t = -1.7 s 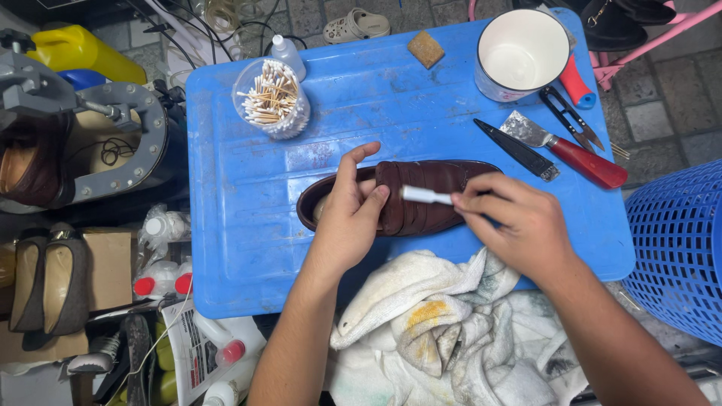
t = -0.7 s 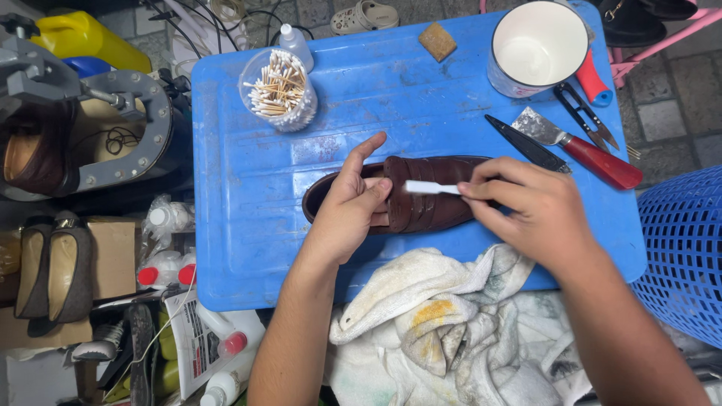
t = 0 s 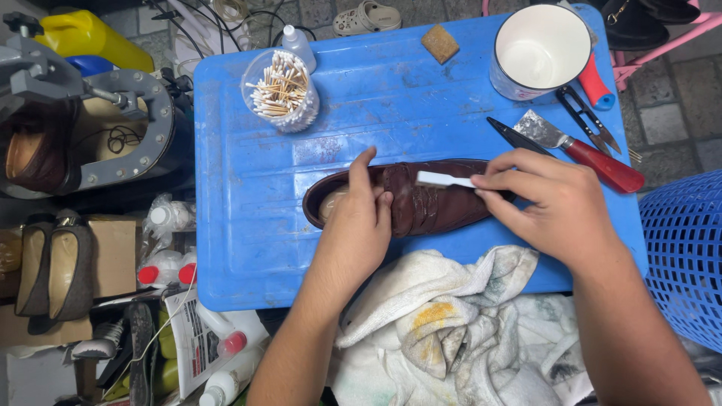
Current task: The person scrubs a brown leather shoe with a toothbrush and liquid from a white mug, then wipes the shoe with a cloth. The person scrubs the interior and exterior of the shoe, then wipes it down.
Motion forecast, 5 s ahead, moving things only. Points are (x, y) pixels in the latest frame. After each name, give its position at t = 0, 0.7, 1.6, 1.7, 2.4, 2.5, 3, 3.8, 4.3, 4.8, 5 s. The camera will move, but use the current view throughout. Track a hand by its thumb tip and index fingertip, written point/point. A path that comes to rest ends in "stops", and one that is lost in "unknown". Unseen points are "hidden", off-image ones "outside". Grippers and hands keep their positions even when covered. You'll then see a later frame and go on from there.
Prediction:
white toothbrush: (467, 183) (568, 97) (498, 180) (492, 191) (454, 188) (450, 179) (456, 181) (456, 201) (490, 199) (505, 200) (485, 188)
left hand: (386, 193)/(369, 145) (385, 198)/(392, 180) (409, 203)/(385, 222) (407, 197)/(386, 211) (400, 201)/(398, 188) (399, 199)/(399, 185) (403, 206)/(394, 197) (388, 203)/(401, 187) (386, 198)/(404, 180) (386, 191)/(405, 181) (386, 167)/(405, 180)
right hand: (482, 192)/(483, 181) (581, 112)/(587, 104) (517, 190)/(510, 177) (512, 201)/(503, 187) (471, 198)/(459, 184) (477, 188)/(457, 178) (479, 194)/(463, 185) (478, 208)/(470, 197) (504, 206)/(499, 191) (526, 211)/(519, 197) (502, 202)/(498, 188)

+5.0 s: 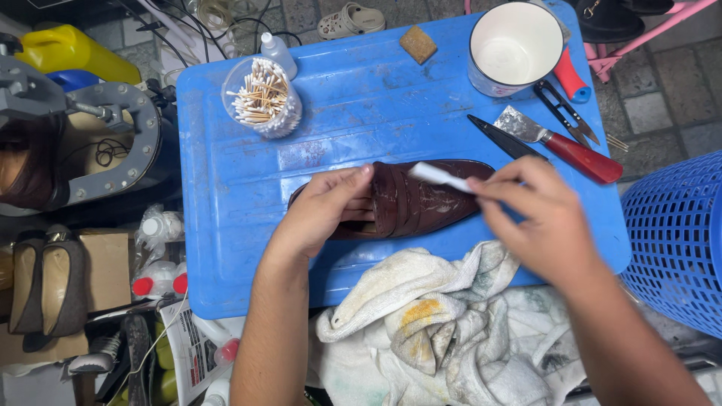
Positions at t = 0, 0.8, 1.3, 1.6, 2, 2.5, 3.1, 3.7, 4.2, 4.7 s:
brown leather loafer: (393, 200) (393, 197) (390, 199) (387, 197) (380, 191) (362, 176) (353, 170) stops
white toothbrush: (463, 184) (428, 219) (438, 224) (460, 210) (446, 195) (489, 133) (512, 59) (444, 159) (447, 172) (455, 140)
left hand: (365, 168)/(386, 180) (330, 145)/(404, 175) (329, 141)/(409, 168) (353, 142)/(419, 160) (326, 170)/(407, 159) (295, 197)/(373, 145) (279, 167)/(366, 138) (270, 158)/(365, 138) (273, 141)/(368, 130) (262, 152)/(367, 131)
right hand: (480, 197)/(475, 183) (442, 229)/(437, 220) (447, 236)/(444, 224) (470, 226)/(471, 219) (454, 213)/(453, 201) (495, 147)/(496, 137) (525, 82)/(523, 67) (448, 180)/(444, 170) (449, 189)/(447, 179) (460, 154)/(459, 142)

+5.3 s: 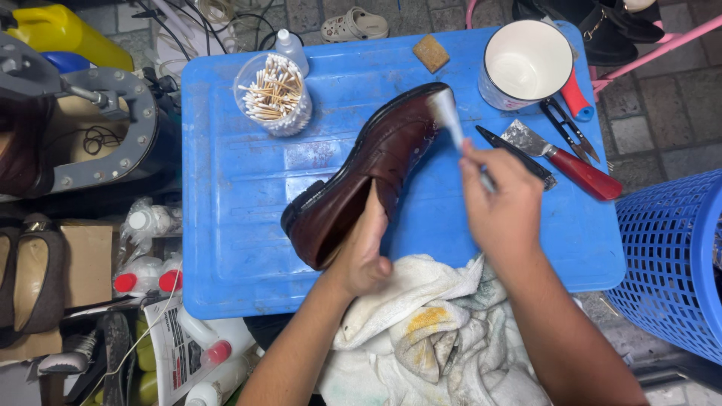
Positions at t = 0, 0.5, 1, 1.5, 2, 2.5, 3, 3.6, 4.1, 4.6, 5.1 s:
brown leather loafer: (363, 175) (371, 182) (376, 192) (378, 190) (388, 173) (399, 184) (401, 186) (381, 201) (375, 189) (338, 188) (340, 192)
white toothbrush: (463, 141) (443, 167) (488, 151) (438, 184) (434, 187) (430, 171) (457, 208) (563, 92) (556, 61) (430, 209) (422, 160)
left hand: (382, 264)/(387, 152) (396, 289)/(390, 179) (428, 293)/(401, 186) (424, 295)/(407, 202) (325, 212)/(402, 153) (313, 136)/(420, 153) (319, 127)/(424, 154) (429, 169)/(372, 193) (432, 261)/(323, 193) (356, 283)/(268, 210) (305, 282)/(279, 194)
right hand: (461, 160)/(463, 153) (460, 183)/(460, 171) (493, 170)/(493, 156) (458, 202)/(456, 190) (446, 204)/(447, 191) (442, 188)/(439, 171) (466, 229)/(464, 212) (581, 104)/(577, 90) (569, 90)/(563, 61) (440, 222)/(435, 203) (423, 179)/(418, 164)

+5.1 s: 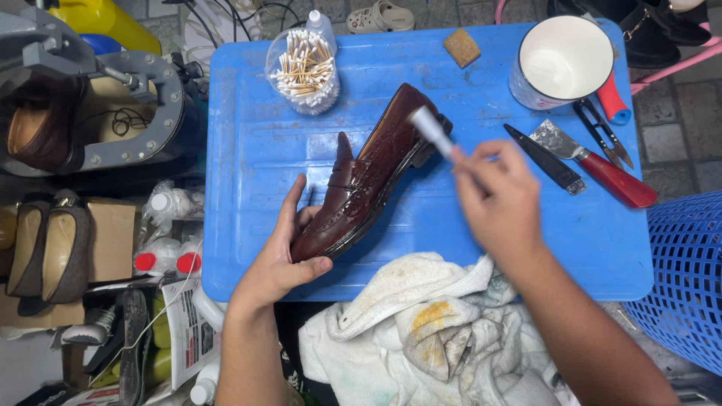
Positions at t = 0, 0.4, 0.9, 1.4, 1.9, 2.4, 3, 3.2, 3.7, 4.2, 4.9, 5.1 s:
brown leather loafer: (367, 180) (368, 180) (376, 178) (390, 149) (395, 153) (405, 158) (416, 164) (407, 182) (398, 152) (389, 173) (389, 173) (396, 163)
white toothbrush: (452, 152) (476, 142) (477, 118) (432, 206) (540, 195) (565, 214) stops
stained white cloth: (430, 314) (430, 314) (430, 314) (430, 314) (430, 314) (427, 305) (457, 283) (456, 278) (416, 284) (412, 298) (413, 277) (425, 284)
left hand: (327, 267)/(304, 179) (326, 267)/(307, 181) (337, 267)/(287, 174) (378, 237)/(296, 160) (376, 236)/(314, 165) (365, 310)/(364, 291) (434, 167)/(422, 129) (419, 187)/(401, 173) (396, 146)/(391, 148) (359, 149)/(355, 129) (334, 189)/(322, 177) (412, 243)/(376, 199)
right hand: (452, 172)/(448, 156) (480, 156)/(479, 142) (484, 132)/(482, 114) (438, 217)/(442, 213) (541, 210)/(547, 196) (423, 338)/(418, 322) (493, 149)/(503, 114) (490, 126)/(507, 92) (393, 212)/(423, 155) (386, 284)/(410, 218) (408, 198)/(406, 188) (404, 196)/(404, 179)

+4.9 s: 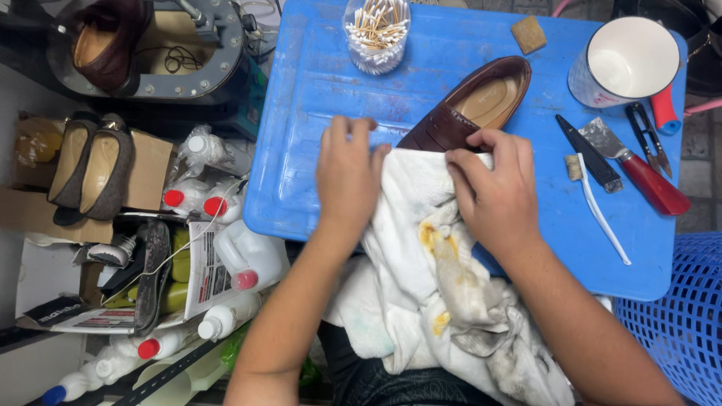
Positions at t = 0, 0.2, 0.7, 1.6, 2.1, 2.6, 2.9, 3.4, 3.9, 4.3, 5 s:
brown leather loafer: (451, 126) (462, 125) (455, 134) (456, 156) (446, 128) (459, 148) (451, 143) (434, 128) (434, 152) (439, 155) (457, 144)
stained white cloth: (440, 254) (453, 261) (440, 261) (422, 266) (435, 244) (478, 271) (476, 278) (423, 243) (411, 258) (403, 246) (456, 255)
left hand: (383, 151)/(374, 137) (451, 215)/(424, 166) (426, 218)/(420, 189) (382, 226)/(390, 211) (410, 173)/(406, 155) (498, 213)/(501, 182) (525, 215)/(531, 200) (367, 171)/(370, 158) (376, 189)/(356, 174) (331, 157)/(324, 158) (420, 202)/(415, 180)
right hand: (454, 172)/(455, 160) (450, 169)/(455, 151) (449, 150)/(461, 136) (499, 179)/(511, 132) (494, 164)/(539, 164) (549, 125)/(513, 133) (518, 140)/(512, 145) (500, 168)/(543, 172) (509, 162)/(548, 171) (506, 176)/(553, 177) (503, 204)/(514, 124)

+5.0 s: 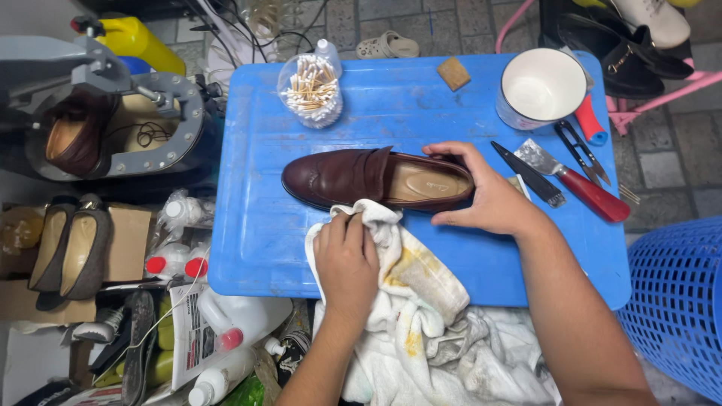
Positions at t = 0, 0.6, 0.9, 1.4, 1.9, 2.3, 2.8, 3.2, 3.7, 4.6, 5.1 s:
brown leather loafer: (378, 179) (379, 172) (382, 169) (386, 181) (377, 194) (378, 203) (376, 203) (378, 201) (373, 202) (374, 203) (379, 210)
white toothbrush: (522, 187) (522, 187) (522, 187) (522, 187) (529, 211) (533, 228) (563, 96) (574, 92) (417, 192) (433, 192) (416, 211)
stained white cloth: (404, 276) (465, 336) (447, 358) (432, 354) stops
left hand: (367, 232)/(360, 213) (475, 325)/(470, 308) (461, 334)/(442, 330) (381, 223)/(368, 153) (390, 231)/(369, 167) (388, 240)/(368, 165) (386, 239)/(366, 168) (387, 237)/(370, 165) (387, 243)/(372, 169) (381, 246)/(372, 169) (389, 240)/(381, 175)
right hand: (441, 224)/(435, 153) (466, 186)/(453, 138) (456, 195)/(451, 151) (449, 205)/(472, 139) (498, 183)/(506, 162) (539, 240)/(546, 229) (589, 100)/(582, 93) (592, 99)/(599, 91) (441, 200)/(439, 195) (464, 203)/(465, 201) (444, 214)/(439, 213)

